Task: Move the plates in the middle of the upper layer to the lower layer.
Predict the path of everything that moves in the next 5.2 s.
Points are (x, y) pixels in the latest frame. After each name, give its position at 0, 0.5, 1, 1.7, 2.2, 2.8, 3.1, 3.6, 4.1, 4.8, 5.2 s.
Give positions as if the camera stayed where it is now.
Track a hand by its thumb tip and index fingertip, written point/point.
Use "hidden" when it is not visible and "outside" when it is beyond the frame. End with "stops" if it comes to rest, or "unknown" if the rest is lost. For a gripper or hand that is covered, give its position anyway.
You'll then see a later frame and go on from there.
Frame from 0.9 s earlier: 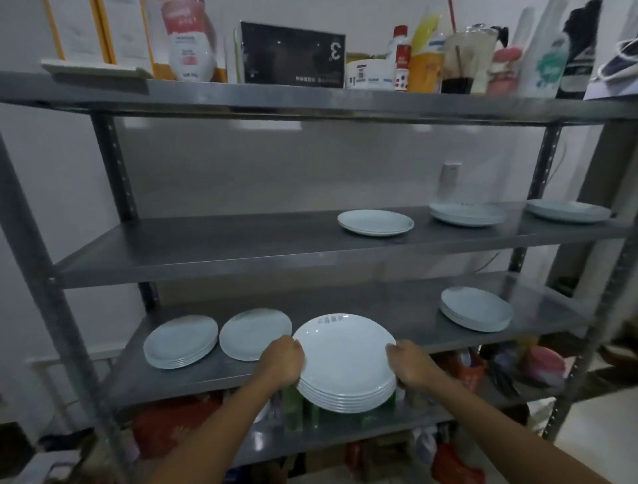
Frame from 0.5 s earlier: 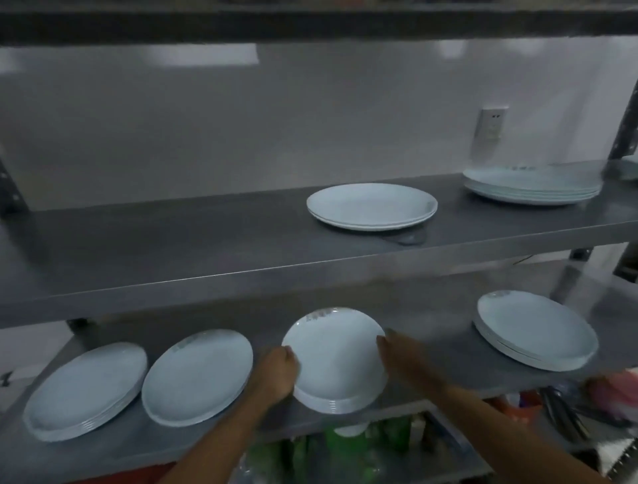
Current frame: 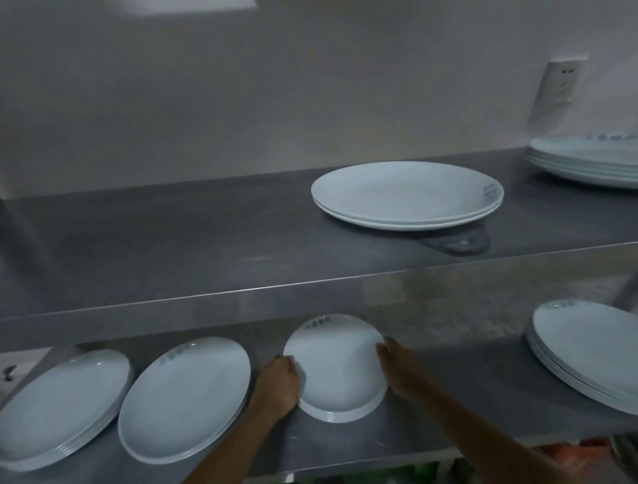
pair of white plates: (407, 195) (407, 195) (407, 195) (407, 195) (414, 189) (469, 153) (630, 94) outside (637, 144) (623, 155) outside
stack of four white plates: (590, 161) (590, 161) (590, 161) (590, 161) (590, 161) (590, 161) (590, 161) (590, 161) (590, 161) (634, 196) outside
left hand: (287, 356)/(288, 375) (317, 346)/(305, 338) (359, 407)/(339, 382) (436, 433)/(388, 389) (353, 176)/(330, 194) (397, 151)/(369, 152) (561, 95)/(510, 91) (587, 135)/(554, 134) (588, 130)/(550, 143) (564, 154)/(554, 171) outside
right hand: (380, 343)/(378, 346) (404, 347)/(412, 332) (513, 406)/(521, 406) outside (505, 162)/(495, 180) (581, 139)/(562, 145) outside outside outside outside outside

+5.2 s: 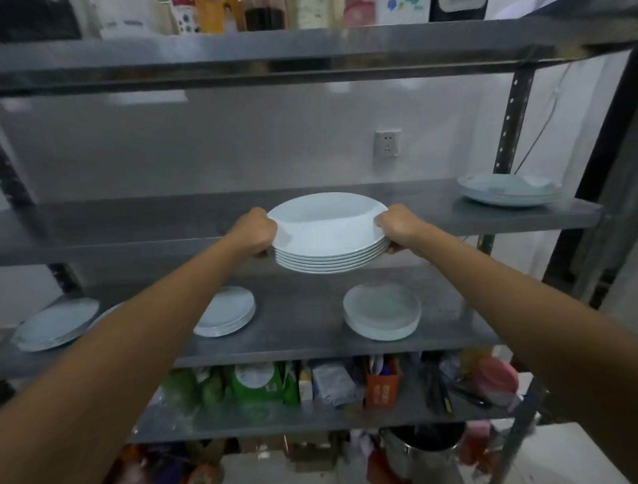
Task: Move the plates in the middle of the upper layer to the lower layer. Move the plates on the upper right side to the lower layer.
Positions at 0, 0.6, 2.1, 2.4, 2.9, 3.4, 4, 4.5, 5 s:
pair of white plates: (327, 224) (274, 335) (292, 300) stops
stack of four white plates: (328, 261) (273, 386) (289, 320) stops
stack of pale blue-white plates: (509, 190) (509, 190) (509, 190) (509, 190) (509, 190) (509, 190) (507, 192) (501, 195) (526, 208)
left hand: (267, 227)/(269, 236) (216, 327)/(215, 335) (283, 279)/(284, 277) (297, 272)/(293, 273) (434, 278)/(429, 276) (493, 199)/(484, 198) (471, 176)/(455, 180) (463, 187)/(453, 190) (482, 201)/(474, 205)
right hand: (381, 223)/(377, 231) (321, 326)/(323, 328) (335, 278)/(342, 280) (366, 273)/(373, 284) (530, 293)/(544, 308) (610, 209)/(612, 220) (556, 178)/(559, 178) (554, 184)/(550, 187) (596, 201)/(584, 202)

